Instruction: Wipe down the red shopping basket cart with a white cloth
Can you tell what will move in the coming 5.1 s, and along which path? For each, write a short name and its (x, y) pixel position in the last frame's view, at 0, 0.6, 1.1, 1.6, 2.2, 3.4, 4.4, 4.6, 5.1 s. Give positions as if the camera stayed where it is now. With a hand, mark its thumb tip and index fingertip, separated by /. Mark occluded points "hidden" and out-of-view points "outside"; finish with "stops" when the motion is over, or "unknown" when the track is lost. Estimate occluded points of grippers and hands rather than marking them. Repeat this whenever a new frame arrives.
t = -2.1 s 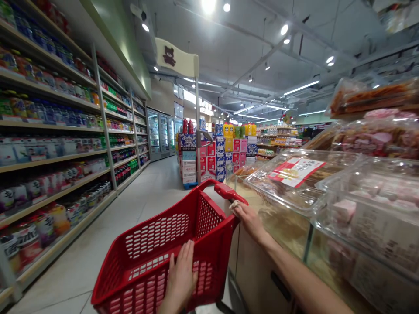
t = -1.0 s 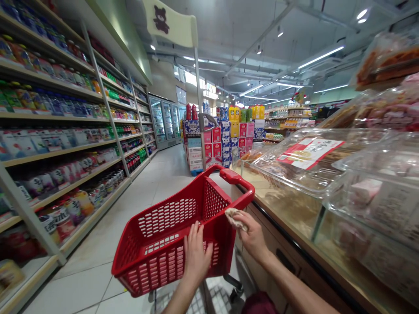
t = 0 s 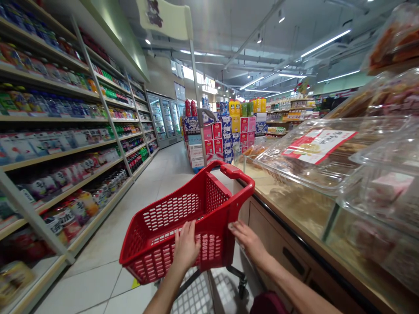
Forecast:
white cloth: (232, 227) (244, 194) (240, 203) (231, 221) (254, 188) (241, 194) (230, 200) (213, 217) (212, 218)
left hand: (194, 240)/(194, 221) (193, 245)/(193, 223) (194, 246)/(194, 224) (194, 246)/(194, 224) (194, 247)/(195, 225) (190, 256)/(193, 227) (190, 259)/(191, 231) (189, 259)/(191, 231) (184, 264)/(184, 237)
right hand: (242, 223)/(233, 216) (245, 213)/(236, 205) (243, 217)/(234, 212) (245, 220)/(235, 214) (252, 204)/(245, 194) (236, 204)/(230, 201) (231, 211)/(222, 208) (223, 219)/(215, 217) (215, 225)/(205, 221)

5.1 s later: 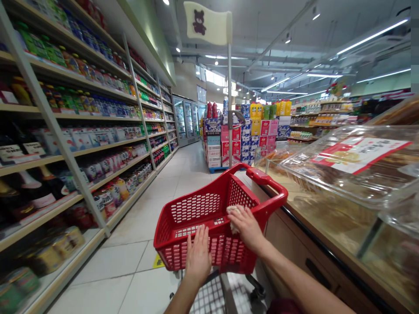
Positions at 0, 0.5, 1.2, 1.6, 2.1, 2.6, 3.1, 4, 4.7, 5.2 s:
white cloth: (234, 215) (238, 217) (210, 223) (187, 231) (158, 241) (182, 234) (185, 231) (218, 222) (208, 225) (173, 234)
left hand: (206, 252)/(207, 229) (242, 221)/(239, 208) (204, 233)/(210, 223) (180, 244)/(187, 233) (166, 249)/(172, 235) (174, 249)/(180, 234) (181, 244)/(188, 230) (218, 232)/(223, 220) (211, 237)/(218, 224) (180, 247)/(186, 232)
right hand: (237, 222)/(228, 217) (249, 227)/(242, 205) (243, 221)/(236, 212) (244, 221)/(240, 215) (244, 222)/(241, 218) (251, 219)/(248, 214) (252, 218)/(249, 212) (263, 212)/(262, 204) (254, 217)/(250, 210) (241, 222)/(238, 216)

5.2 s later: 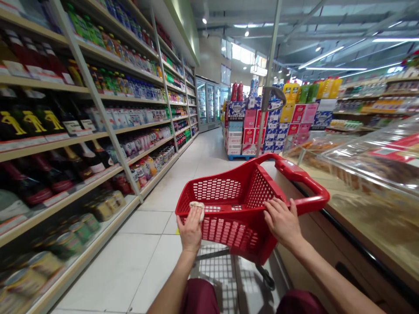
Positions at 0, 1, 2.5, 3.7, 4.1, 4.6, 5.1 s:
white cloth: (197, 209) (192, 209) (205, 209) (254, 203) (278, 200) (230, 208) (217, 211)
left hand: (203, 222)/(209, 210) (192, 221)/(198, 210) (213, 220)/(219, 208) (259, 211)/(267, 202) (274, 211)/(282, 203) (237, 218)/(246, 208) (212, 223)/(220, 213)
right hand: (266, 210)/(263, 204) (266, 212)/(262, 205) (270, 212)/(266, 204) (310, 201)/(304, 193) (316, 200)/(309, 190) (290, 203)/(285, 195) (265, 211)/(262, 205)

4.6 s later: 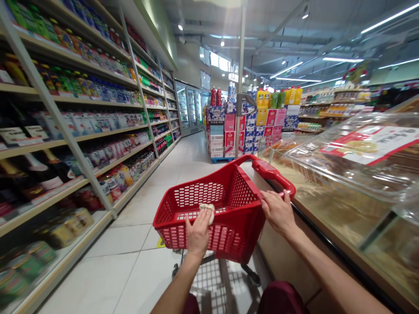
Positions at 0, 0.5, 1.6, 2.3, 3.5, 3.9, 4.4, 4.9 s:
white cloth: (208, 212) (196, 216) (173, 219) (210, 214) (271, 185) (250, 192) (276, 181) (267, 201)
left hand: (215, 221)/(223, 209) (190, 230)/(198, 218) (172, 231)/(180, 218) (205, 224)/(213, 212) (207, 223)/(208, 210) (206, 224)/(208, 210) stops
right hand: (261, 200)/(257, 193) (240, 211)/(237, 205) (240, 217)/(236, 210) (266, 206)/(264, 197) (280, 189)/(271, 181) (269, 197)/(255, 190) (275, 191)/(265, 185) (272, 218)/(261, 207)

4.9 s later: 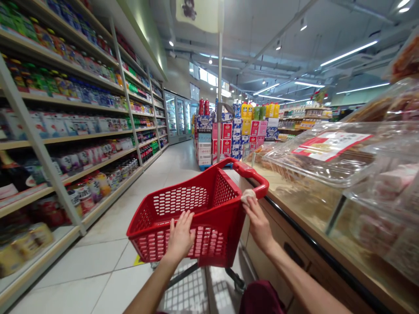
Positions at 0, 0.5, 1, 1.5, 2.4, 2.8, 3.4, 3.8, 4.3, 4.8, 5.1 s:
white cloth: (247, 196) (237, 222) (230, 226) (211, 209) (144, 244) (161, 242) (187, 229) (198, 216) (208, 215) (224, 226) (227, 214)
red shopping basket cart: (194, 215) (196, 215) (196, 216) (192, 213) (196, 214) (193, 214) (195, 207) stops
left hand: (190, 228)/(193, 212) (190, 229)/(192, 213) (180, 233)/(184, 215) (169, 237)/(174, 218) (119, 253)/(136, 227) (121, 252)/(139, 230) (154, 239)/(165, 220) (170, 232)/(178, 214) (181, 228)/(187, 210) stops
right hand: (252, 213)/(242, 202) (246, 229)/(235, 222) (235, 233)/(224, 226) (217, 232)/(207, 223) (143, 266)/(135, 258) (164, 259)/(154, 253) (189, 245)/(180, 237) (200, 235)/(192, 227) (213, 231)/(204, 223) (229, 230)/(220, 223) (235, 223)/(225, 216)

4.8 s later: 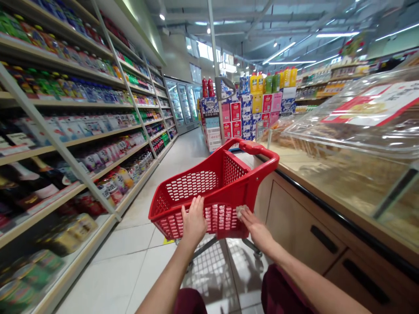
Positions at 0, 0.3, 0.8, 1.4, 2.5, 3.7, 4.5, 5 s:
white cloth: (241, 211) (244, 199) (250, 205) (274, 157) (262, 159) (244, 177) (236, 181) (245, 172)
right hand: (246, 215)/(236, 209) (253, 208)/(241, 202) (262, 207)/(250, 196) (279, 173)/(269, 161) (269, 167)/(260, 158) (258, 177)/(245, 174) (251, 184)/(238, 178) (255, 179)/(244, 172)

